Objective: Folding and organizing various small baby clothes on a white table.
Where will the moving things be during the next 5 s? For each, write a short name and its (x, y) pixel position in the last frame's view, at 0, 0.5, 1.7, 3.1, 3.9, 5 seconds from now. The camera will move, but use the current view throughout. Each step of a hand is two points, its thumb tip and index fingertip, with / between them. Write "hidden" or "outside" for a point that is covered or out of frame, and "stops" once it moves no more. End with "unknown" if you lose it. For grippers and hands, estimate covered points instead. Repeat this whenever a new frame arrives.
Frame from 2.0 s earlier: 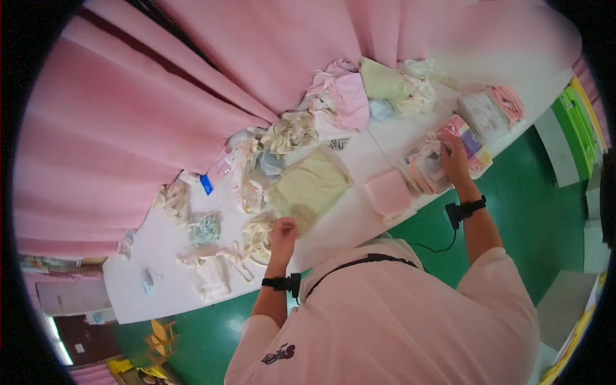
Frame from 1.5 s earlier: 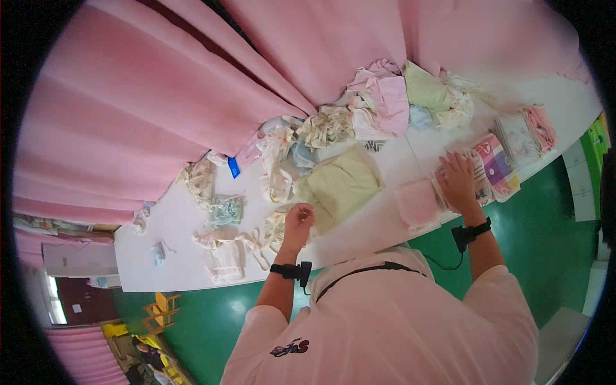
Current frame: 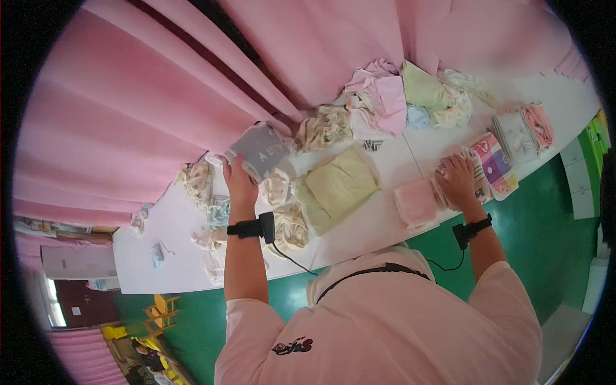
gray-blue cloth with lettering: (260, 150) (336, 176) (361, 205) (367, 206) (471, 174) (467, 174)
left hand: (240, 154)/(237, 145) (317, 161)/(325, 149) (352, 200)/(354, 189) (340, 201)/(349, 182) (367, 211)/(369, 200) (367, 209)/(370, 202)
right hand: (440, 175)/(444, 161) (346, 191)/(345, 149) (371, 197)/(363, 176) (389, 203)/(382, 178) (478, 177)/(484, 162) (441, 184)/(447, 162)

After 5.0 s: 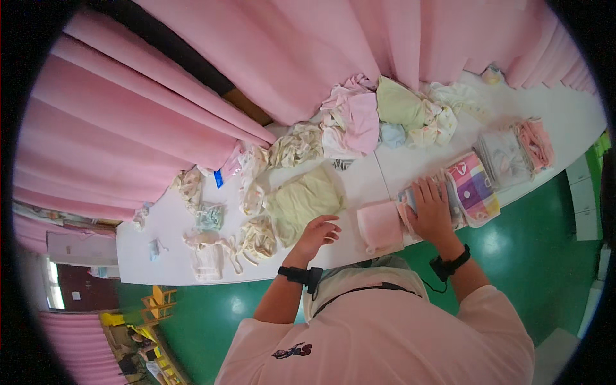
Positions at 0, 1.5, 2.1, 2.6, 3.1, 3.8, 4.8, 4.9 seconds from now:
orange and white cloth with gray stripes: hidden (327, 111) (289, 186) (327, 217) (325, 222) (318, 210) (346, 238) (359, 234)
left hand: (332, 226)/(337, 219) (247, 252)/(248, 246) (270, 202)/(291, 186) (319, 218)/(327, 217) (317, 246)/(317, 226) (316, 229)/(309, 225) (339, 244)/(347, 225) (349, 239)/(356, 215)
right hand: (409, 207)/(418, 184) (341, 103)/(335, 96) (309, 169)/(310, 155) (349, 216)/(353, 194) (352, 231)/(341, 225) (330, 201)/(334, 188) (359, 248)/(361, 229) (373, 243)/(378, 228)

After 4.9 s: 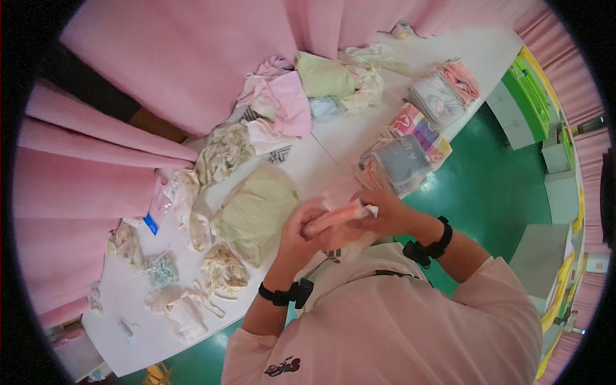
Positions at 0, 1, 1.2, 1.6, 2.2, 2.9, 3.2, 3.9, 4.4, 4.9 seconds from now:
orange and white cloth with gray stripes: (337, 221) (403, 161) (389, 166) (377, 168) (389, 166) stops
light green baby garment with white trim: (323, 75) (323, 75) (323, 75) (323, 75) (323, 75) (323, 75) (323, 75) (294, 61) (288, 100) (336, 87)
cream patterned baby garment: (364, 89) (364, 89) (364, 89) (364, 89) (364, 89) (364, 89) (357, 86) (344, 88) (342, 71) (342, 71)
left hand: (327, 230)/(323, 203) (392, 181)/(387, 154) (384, 187)/(377, 160) (374, 191)/(367, 163) (348, 221)/(340, 198) (347, 117)/(335, 97) (337, 104)/(333, 83) (274, 77)/(269, 68) (272, 124)/(266, 114) (287, 117)/(299, 97)
right hand: (354, 224)/(351, 207) (392, 163)/(385, 143) (384, 168)/(375, 146) (374, 171)/(366, 149) (377, 168)/(371, 146) (414, 87)/(403, 82) (352, 68)/(346, 65) (349, 64)/(342, 61) (368, 83)/(355, 70) (357, 58)/(334, 59)

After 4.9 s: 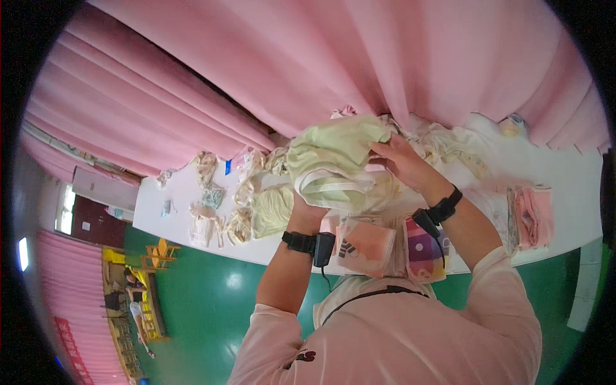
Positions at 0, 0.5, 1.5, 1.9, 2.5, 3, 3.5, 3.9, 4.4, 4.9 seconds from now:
light green baby garment with white trim: (335, 161) (319, 162) (250, 207) (245, 217) stops
white cloth with cartoon print: (381, 187) (381, 187) (381, 187) (375, 190) (361, 182) (326, 220) (338, 220) (342, 229) (341, 227) (331, 206)
left hand: (300, 164)/(319, 154) (293, 172)/(304, 160) (260, 225)/(235, 217) (279, 238)/(260, 224) (336, 223)/(318, 186) (290, 189)/(294, 185) (292, 179)/(303, 180) (310, 210)/(315, 195) (310, 210)/(317, 196) (285, 205)/(283, 187)
right hand: (373, 142)/(365, 134) (358, 133)/(360, 115) (397, 213)/(396, 185) (395, 202)/(391, 187) (364, 162)/(362, 150) (342, 207)/(341, 175) (386, 211)/(378, 201) (378, 228)/(380, 199) (373, 218)/(368, 202) (396, 201)/(391, 178)

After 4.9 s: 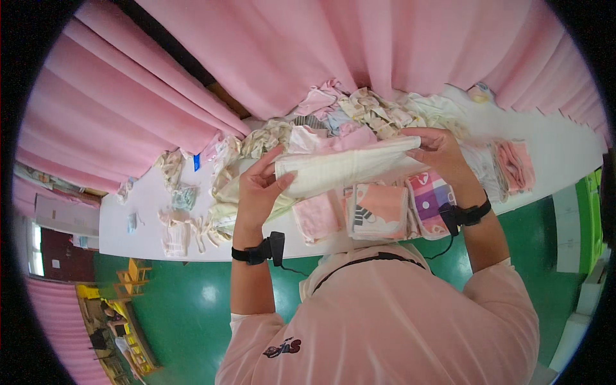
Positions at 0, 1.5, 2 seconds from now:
white cloth with cartoon print: (346, 167) (380, 199) (360, 210)
left hand: (293, 174)/(288, 154) (342, 205)/(333, 187) (336, 198)/(338, 191)
right hand: (409, 155)/(401, 134) (415, 190)/(416, 166) (373, 199)/(367, 178)

